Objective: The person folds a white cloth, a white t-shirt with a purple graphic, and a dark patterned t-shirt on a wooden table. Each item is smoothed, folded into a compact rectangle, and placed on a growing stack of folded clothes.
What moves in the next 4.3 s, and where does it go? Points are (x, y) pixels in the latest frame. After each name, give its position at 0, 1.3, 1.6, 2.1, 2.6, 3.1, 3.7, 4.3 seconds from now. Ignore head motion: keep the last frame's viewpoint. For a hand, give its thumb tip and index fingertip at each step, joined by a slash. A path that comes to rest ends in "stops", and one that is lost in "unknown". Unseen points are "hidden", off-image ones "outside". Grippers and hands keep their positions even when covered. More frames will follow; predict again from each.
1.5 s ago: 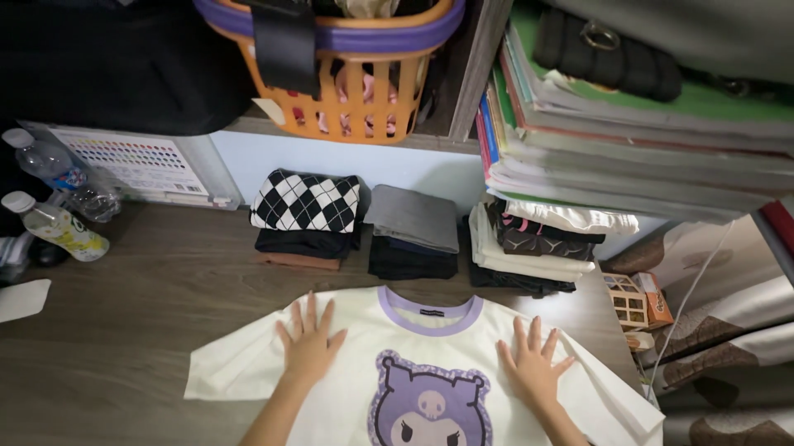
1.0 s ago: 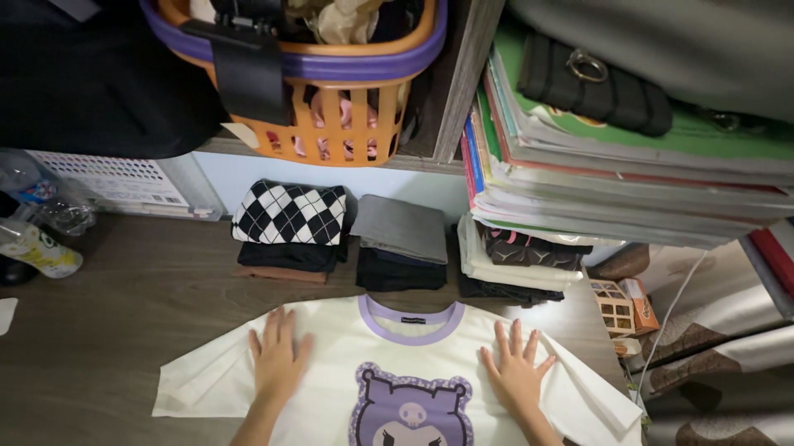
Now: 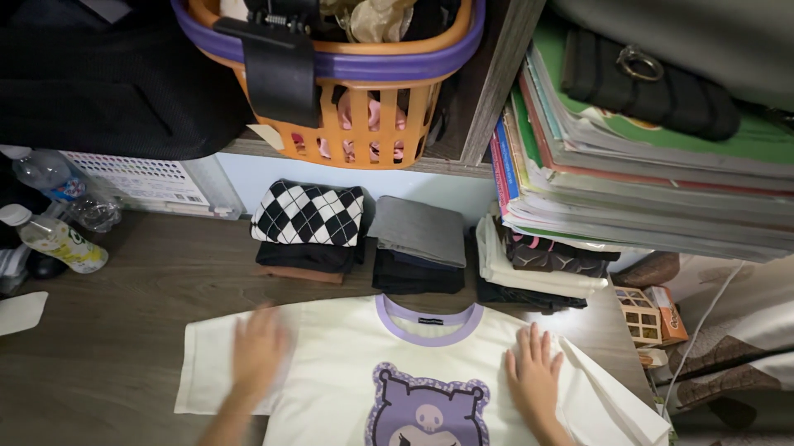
white t-shirt with purple graphic: (422, 384) (425, 393) (426, 397) (430, 406) stops
left hand: (283, 330)/(278, 310) (207, 349)/(185, 333) (235, 345)/(223, 321) (308, 347)/(320, 329) (342, 346)/(329, 315) (338, 343)/(322, 311) (358, 343)/(331, 311) (357, 342)/(330, 310)
right hand: (507, 353)/(522, 327) (588, 381)/(599, 359) (588, 382)/(598, 359) (586, 380)/(596, 358) (581, 364)/(591, 342) (529, 370)/(542, 342) (599, 378)/(627, 370) (621, 386)/(624, 391)

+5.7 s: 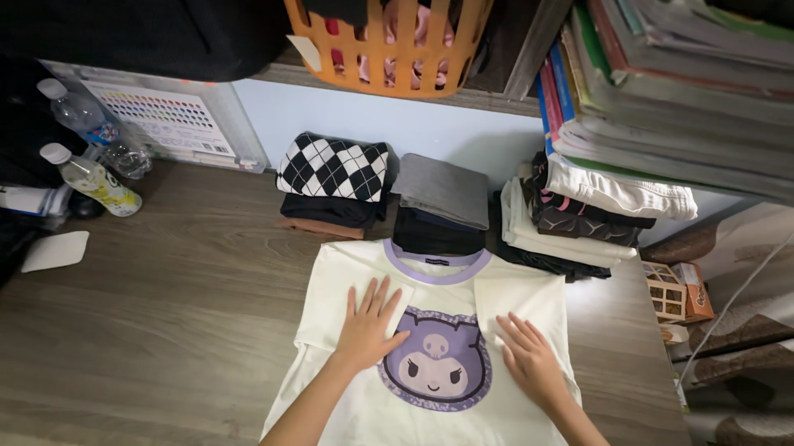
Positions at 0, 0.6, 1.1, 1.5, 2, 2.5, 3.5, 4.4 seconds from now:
left hand: (410, 333)/(400, 289) (414, 296)/(414, 270) (485, 298)/(479, 295) (481, 286)/(473, 292) (374, 262)/(372, 253) (433, 295)/(427, 266) (391, 269)/(380, 247) (351, 260)/(324, 240)
right hand: (501, 347)/(490, 329) (471, 312)/(474, 284) (537, 314)/(548, 294) (546, 316)/(554, 293) (529, 303)/(553, 284) (438, 299)/(446, 273) (471, 287)/(478, 260) (537, 291)/(550, 272)

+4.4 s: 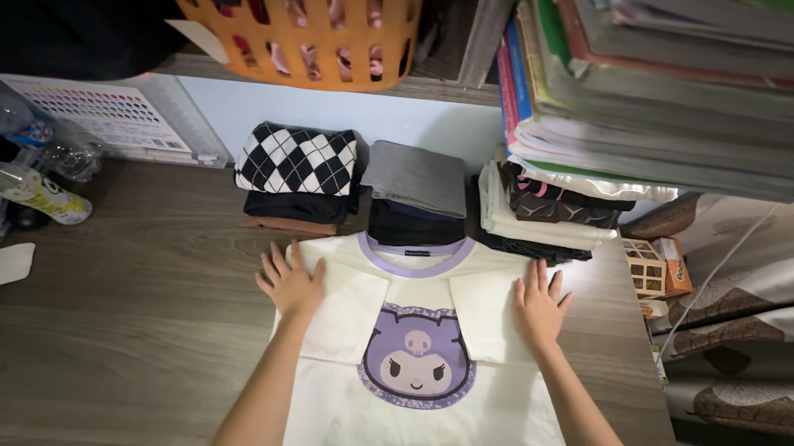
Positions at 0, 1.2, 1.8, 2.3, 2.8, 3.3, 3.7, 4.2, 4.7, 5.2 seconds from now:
white t-shirt with purple graphic: (417, 349) (415, 329) (414, 338) stops
left hand: (324, 263)/(293, 243) (280, 263)/(288, 268) (287, 310)/(308, 292) (377, 287)/(378, 262) (329, 288)/(319, 260) (415, 313)/(412, 282) (339, 321)/(327, 288) (286, 311)/(267, 291) (276, 300)/(272, 281) (277, 268)/(282, 264)
right hand: (519, 283)/(531, 263) (554, 299)/(559, 300) (537, 310)/(543, 286) (464, 296)/(463, 272) (510, 302)/(515, 276) (419, 315)/(421, 285) (471, 331)/(481, 301) (528, 343)/(539, 310) (528, 342)/(538, 311) (533, 281)/(551, 268)

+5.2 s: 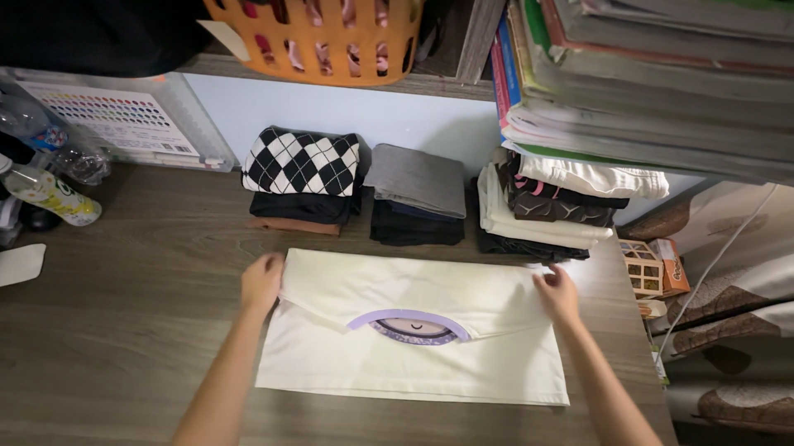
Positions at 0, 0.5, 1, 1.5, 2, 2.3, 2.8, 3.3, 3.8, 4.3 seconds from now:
white t-shirt with purple graphic: (413, 328) (413, 287) (419, 309) (422, 303) (422, 299) (421, 299) (431, 302) (466, 301) stops
left hand: (284, 261)/(287, 258) (292, 243)/(289, 236) (285, 288)/(291, 298) (350, 284)/(356, 274) (383, 290)/(379, 262) (328, 279)/(313, 256) (328, 272)/(315, 257) (414, 272)/(429, 256) (399, 314)/(431, 283) (419, 334)/(426, 301)
right hand: (532, 276)/(549, 264) (550, 268)/(553, 257) (560, 312)/(558, 313) (511, 305)/(511, 284) (459, 304)/(467, 275) (512, 301)/(524, 278) (501, 298)/(527, 273) (418, 278)/(418, 272) (457, 288)/(462, 284) (468, 300)/(483, 286)

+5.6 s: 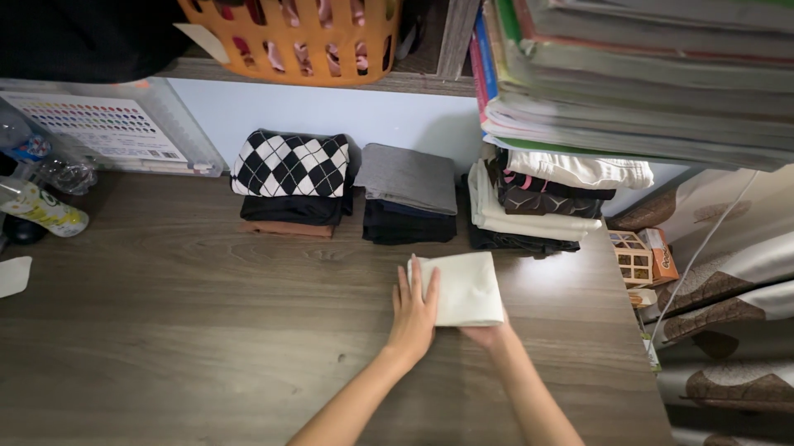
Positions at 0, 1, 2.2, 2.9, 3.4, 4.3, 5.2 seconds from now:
white t-shirt with purple graphic: (459, 290) (445, 291) (445, 283) stops
left hand: (422, 323)/(435, 270) (461, 319)/(452, 274) (420, 296)/(412, 260) (446, 292)/(449, 260) (442, 296)/(437, 254) (420, 306)/(403, 270) (443, 289)/(442, 255)
right hand: (489, 260)/(450, 268) (468, 278)/(472, 262) (474, 290)/(486, 261) (454, 283)/(451, 264) (448, 288)/(465, 258) (477, 294)/(490, 268) (451, 286)/(454, 257)

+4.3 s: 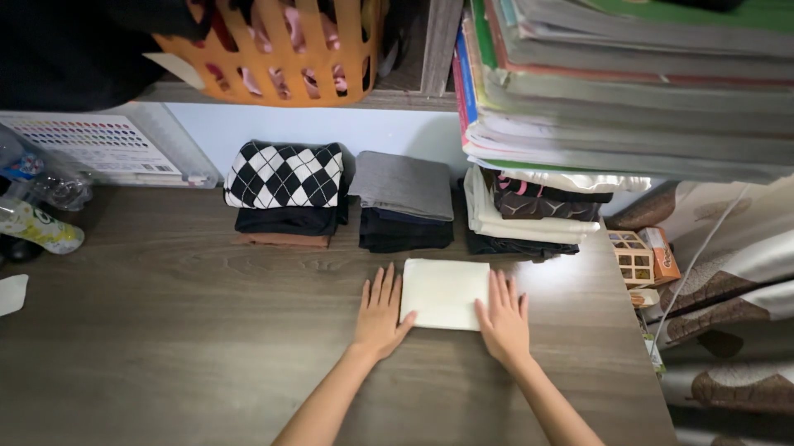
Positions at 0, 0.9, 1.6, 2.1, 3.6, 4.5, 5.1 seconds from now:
white t-shirt with purple graphic: (444, 294) (444, 291) (447, 291) (451, 283) (408, 160) (403, 176) (403, 176)
left hand: (417, 314)/(400, 278) (440, 296)/(439, 262) (424, 285)/(402, 261) (452, 280)/(440, 260) (384, 152)/(367, 128) (418, 166)/(422, 164) (670, 229)/(655, 266)
right hand: (475, 301)/(487, 273) (449, 293)/(451, 264) (481, 292)/(496, 272) (531, 270)/(504, 261) (447, 159)/(460, 146) (442, 163)/(448, 144) (705, 257)/(713, 278)

